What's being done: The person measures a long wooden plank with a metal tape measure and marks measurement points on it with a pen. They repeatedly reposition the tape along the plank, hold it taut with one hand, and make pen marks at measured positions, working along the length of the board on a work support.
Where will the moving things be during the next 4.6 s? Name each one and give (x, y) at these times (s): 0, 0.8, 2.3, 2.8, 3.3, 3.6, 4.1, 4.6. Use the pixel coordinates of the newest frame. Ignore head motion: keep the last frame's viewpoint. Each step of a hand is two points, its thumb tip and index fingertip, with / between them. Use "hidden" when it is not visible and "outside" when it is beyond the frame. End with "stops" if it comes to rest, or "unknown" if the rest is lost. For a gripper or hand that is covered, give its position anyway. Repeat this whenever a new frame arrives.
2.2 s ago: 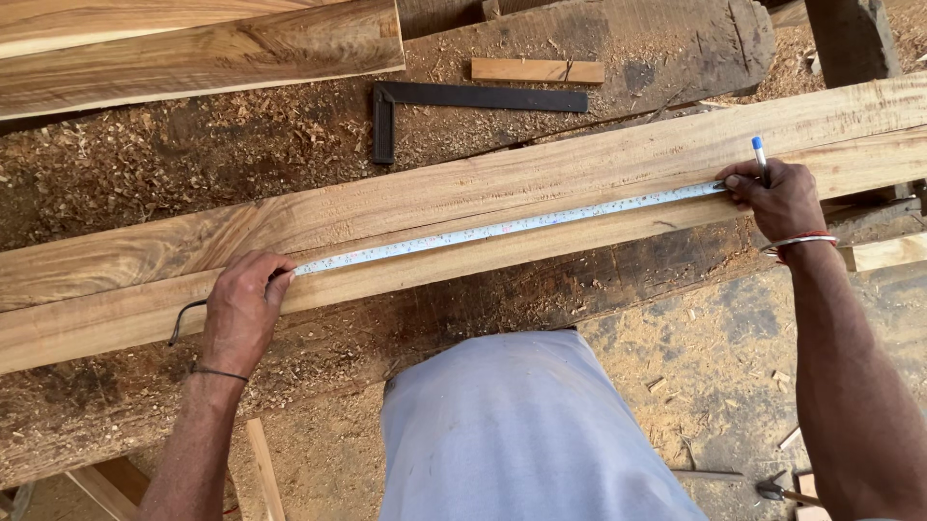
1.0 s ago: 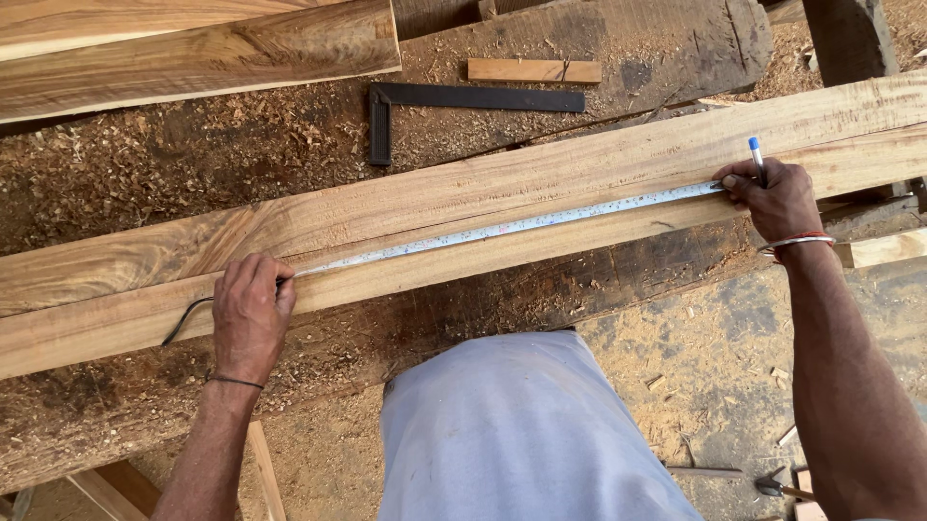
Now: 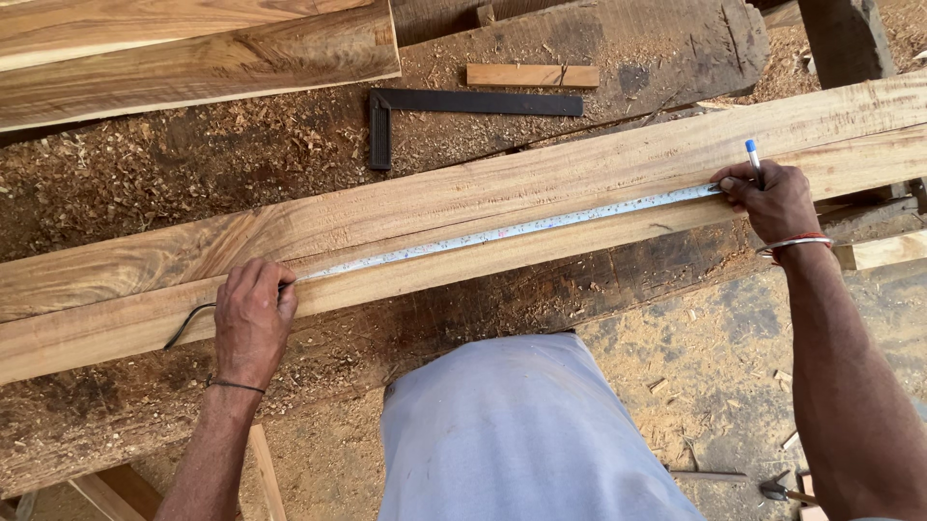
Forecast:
metal tape measure: (500, 233) (500, 233) (605, 208) (710, 175) (699, 181) (700, 185) (728, 180) (744, 177)
white pen with blue cap: (755, 161) (755, 162) outside outside outside outside outside outside
left hand: (290, 291)/(286, 286) (292, 293)/(288, 287) (378, 243)/(376, 232) (503, 217)/(502, 203) (492, 222)/(490, 212) (498, 230)/(492, 221) (542, 217)/(536, 206) (545, 220)/(540, 213)
right hand: (724, 181)/(719, 182) (724, 182)/(720, 182) outside outside outside outside outside outside

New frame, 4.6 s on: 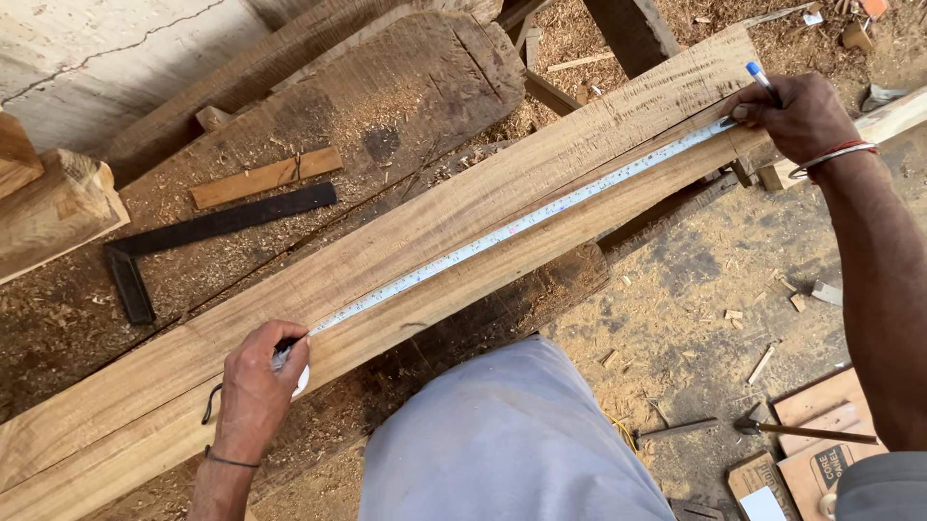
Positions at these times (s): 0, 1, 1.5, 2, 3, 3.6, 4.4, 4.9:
left hand: (304, 343)/(301, 334) (308, 351)/(303, 344) (310, 354)/(306, 346) (311, 356)/(306, 347) (317, 359)/(310, 352) stops

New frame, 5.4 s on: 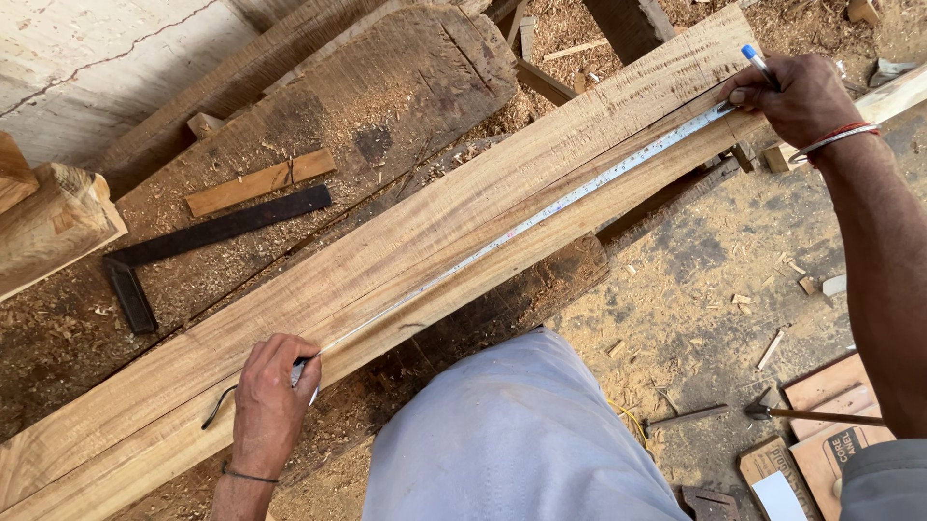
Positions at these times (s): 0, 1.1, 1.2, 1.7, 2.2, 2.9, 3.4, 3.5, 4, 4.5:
metal tape measure: (517, 230) (516, 229) (516, 230) (515, 230) (502, 237) (268, 355) (228, 394) (241, 392) (272, 369) (279, 368)
white pen with blue cap: (759, 64) (758, 64) (757, 65) (756, 65) (754, 59) (494, 182) (418, 233) (432, 234) (477, 209) (477, 220)
left hand: (318, 363)/(312, 358) (317, 362)/(310, 357) (318, 362)/(311, 356) (318, 360)/(313, 354) (292, 371)/(284, 367) (98, 479)/(96, 466) (106, 496)/(105, 482) (113, 495)/(114, 482) (129, 472)/(130, 461) (143, 466)/(147, 456)
right hand: (734, 90)/(731, 96) (731, 91)/(730, 97) (731, 91)/(729, 97) (729, 91)/(726, 97) (712, 94)/(711, 100) (479, 212)/(477, 209) (409, 257)/(412, 259) (429, 254)/(433, 255) (476, 229)/(479, 233) (474, 237)/(479, 242)

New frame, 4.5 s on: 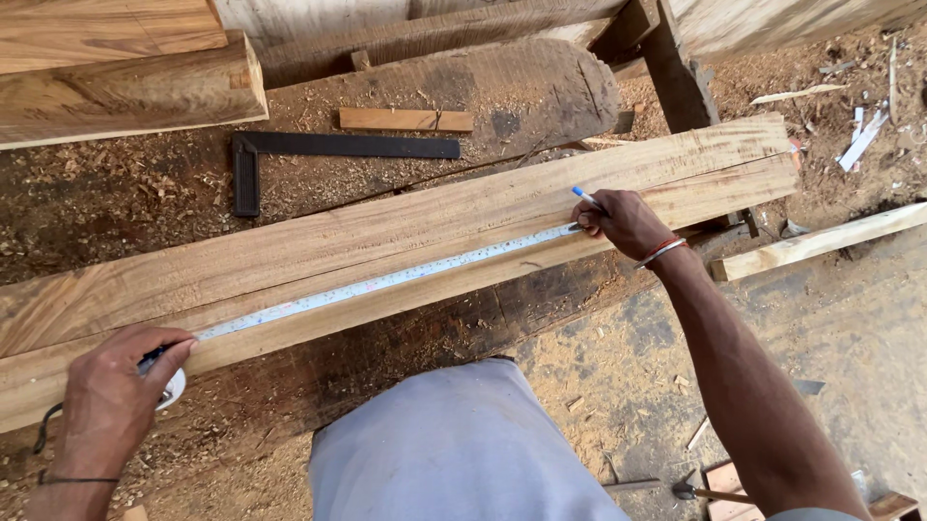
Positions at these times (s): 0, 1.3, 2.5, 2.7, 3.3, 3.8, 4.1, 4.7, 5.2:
metal tape measure: (377, 284) (410, 269) (410, 269) (410, 268) (410, 268) (409, 269) (409, 269) (413, 267) (418, 266)
white pen with blue cap: (589, 200) (604, 201) (605, 201) (605, 201) (604, 200) (604, 201) (603, 200) (606, 199) (610, 196)
left hand: (185, 355)/(183, 350) (215, 334)/(210, 330) (216, 332)/(207, 326) (216, 332)/(206, 325) (215, 332)/(206, 326) (215, 332)/(205, 325) (215, 332)/(206, 326) (220, 333)/(213, 328) (227, 332)/(221, 327)

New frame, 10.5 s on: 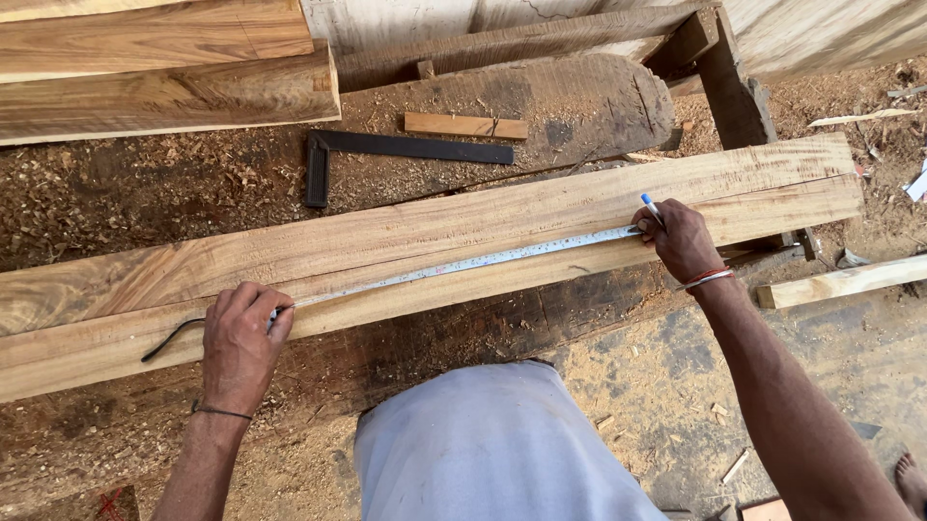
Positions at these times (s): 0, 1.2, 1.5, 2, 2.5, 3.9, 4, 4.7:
metal tape measure: (459, 265) (504, 279) (610, 241) (656, 227) (521, 287) (234, 322) (229, 317) (249, 310)
white pen with blue cap: (653, 210) (725, 220) (823, 180) (835, 167) (614, 223) (465, 227) (452, 231) (463, 237)
left hand: (292, 317)/(285, 312) (347, 320)/(346, 308) (459, 278)/(453, 269) (531, 261)/(522, 254) (463, 325)/(455, 325) (42, 392)/(43, 382) (28, 380)/(30, 370) (73, 361)/(77, 349)
right hand: (653, 222)/(639, 224) (712, 226)/(703, 230) (810, 194)/(796, 201) (816, 189)/(810, 190) (604, 240)/(594, 238) (460, 243)/(462, 252) (452, 248)/(454, 255) (455, 255)/(456, 260)

